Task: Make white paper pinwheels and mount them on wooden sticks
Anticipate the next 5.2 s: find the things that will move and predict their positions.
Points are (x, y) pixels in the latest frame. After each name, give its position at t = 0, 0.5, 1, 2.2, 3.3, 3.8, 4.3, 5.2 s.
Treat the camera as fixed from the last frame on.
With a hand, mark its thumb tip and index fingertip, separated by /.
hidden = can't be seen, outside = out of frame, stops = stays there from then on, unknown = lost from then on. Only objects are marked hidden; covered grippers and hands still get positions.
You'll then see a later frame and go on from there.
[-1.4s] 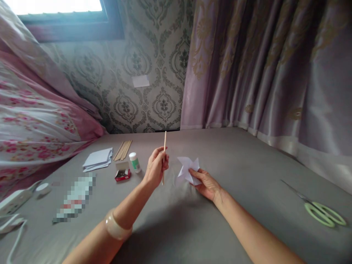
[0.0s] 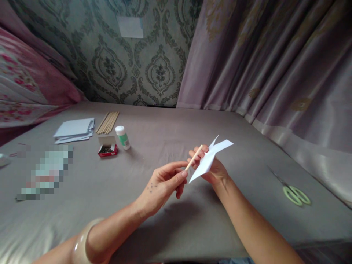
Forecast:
white paper pinwheel: (210, 156) (207, 156) (207, 156) (188, 143) (177, 150) (177, 156) stops
wooden stick: (187, 169) (188, 169) (189, 169) (174, 177) (174, 181) (178, 186) stops
left hand: (189, 174)/(192, 165) (190, 175)/(193, 164) (189, 176)/(193, 164) (187, 164)/(186, 160) (181, 170)/(178, 171) (173, 162)/(169, 172) (169, 158)/(168, 158) (167, 158)/(167, 161)
right hand: (204, 150)/(204, 155) (203, 154)/(203, 155) (203, 155)/(204, 155) (189, 142)/(188, 141) (189, 146)/(189, 156) (192, 155)/(187, 153) (188, 157)/(184, 152) (186, 155)/(182, 151)

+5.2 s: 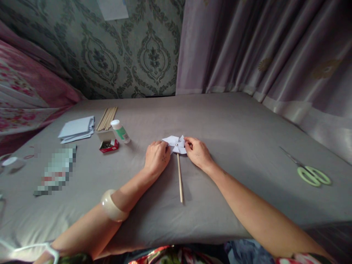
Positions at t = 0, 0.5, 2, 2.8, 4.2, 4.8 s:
left hand: (167, 148)/(168, 151) (167, 148)/(167, 148) (169, 147)/(169, 149) (168, 140)/(175, 135) (167, 147)/(166, 146) (170, 144)/(173, 141)
right hand: (187, 144)/(183, 139) (186, 144)/(183, 140) (186, 145)/(183, 140) (177, 155)/(179, 155) (188, 147)/(184, 142) (184, 154)/(184, 154)

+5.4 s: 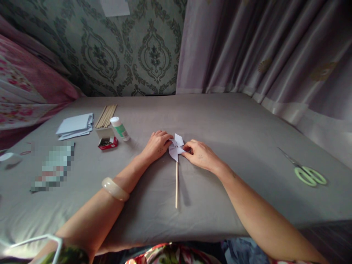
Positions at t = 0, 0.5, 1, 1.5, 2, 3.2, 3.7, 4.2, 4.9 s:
white paper pinwheel: (177, 147) (177, 148) (176, 147) (178, 141) (177, 141) (177, 135) (178, 135) (185, 136) (184, 138)
wooden stick: (177, 182) (176, 182) (175, 182) (175, 176) (179, 176) (175, 172) (174, 174) (175, 176) (173, 179)
left hand: (171, 142)/(173, 140) (173, 143)/(173, 143) (173, 142)/(175, 142) (161, 138)/(162, 134) (177, 146)/(178, 150) (179, 143)/(180, 142) (183, 145)/(181, 143) (189, 147)/(187, 147) (189, 148)/(189, 149)
right hand: (182, 153)/(183, 153) (181, 153)/(183, 153) (182, 152)/(183, 153) (184, 148)/(184, 148) (182, 148)/(180, 149) (183, 142)/(185, 138) (185, 140)/(187, 138) (194, 132)/(190, 128) (189, 136)/(185, 129)

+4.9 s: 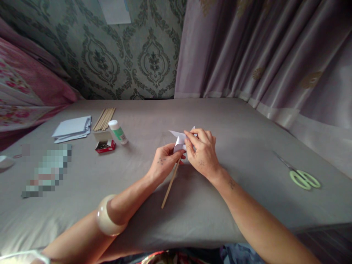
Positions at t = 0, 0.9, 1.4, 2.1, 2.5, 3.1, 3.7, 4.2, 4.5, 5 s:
white paper pinwheel: (182, 142) (160, 122) (172, 110) (167, 101) (169, 102) (172, 106) (180, 107) (182, 111) (174, 107) (177, 104)
wooden stick: (171, 183) (164, 161) (171, 144) (164, 134) (165, 135) (167, 137) (171, 136) (171, 137) (167, 135) (169, 133)
left hand: (187, 152)/(187, 153) (166, 133)/(163, 132) (174, 139)/(174, 140) (168, 138)/(170, 139) (169, 139)/(171, 139) stops
right hand: (186, 140)/(183, 133) (167, 155)/(167, 160) (168, 151)/(167, 153) (186, 127)/(188, 110) (192, 117)/(188, 101) (180, 146)/(170, 144) (200, 117)/(196, 93) (203, 112)/(195, 89) (193, 154)/(182, 153) (197, 149)/(182, 145)

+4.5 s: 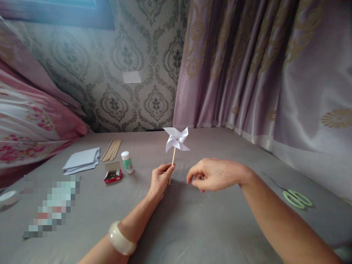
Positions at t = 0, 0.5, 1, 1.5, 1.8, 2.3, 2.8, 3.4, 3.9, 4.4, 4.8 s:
white paper pinwheel: (177, 139) (180, 136) (184, 139) (188, 137) (189, 137) (177, 137) (167, 142) (230, 126) (228, 129) stops
wooden stick: (173, 161) (174, 160) (177, 163) (180, 164) (181, 165) (178, 163) (176, 165) (238, 141) (235, 139) stops
left hand: (176, 166)/(176, 166) (177, 166)/(177, 166) (181, 169)/(181, 167) (182, 170)/(183, 167) (184, 171)/(185, 168) (180, 169)/(181, 167) (178, 165)/(177, 166) (178, 166)/(174, 169) (179, 168)/(176, 171) stops
right hand: (197, 177)/(187, 177) (199, 172)/(187, 169) (207, 196)/(198, 191) (213, 187)/(203, 179) (207, 152)/(202, 136) (181, 184)/(181, 186) (182, 179)/(182, 181) (237, 146)/(240, 147) (234, 142)/(238, 142) unknown

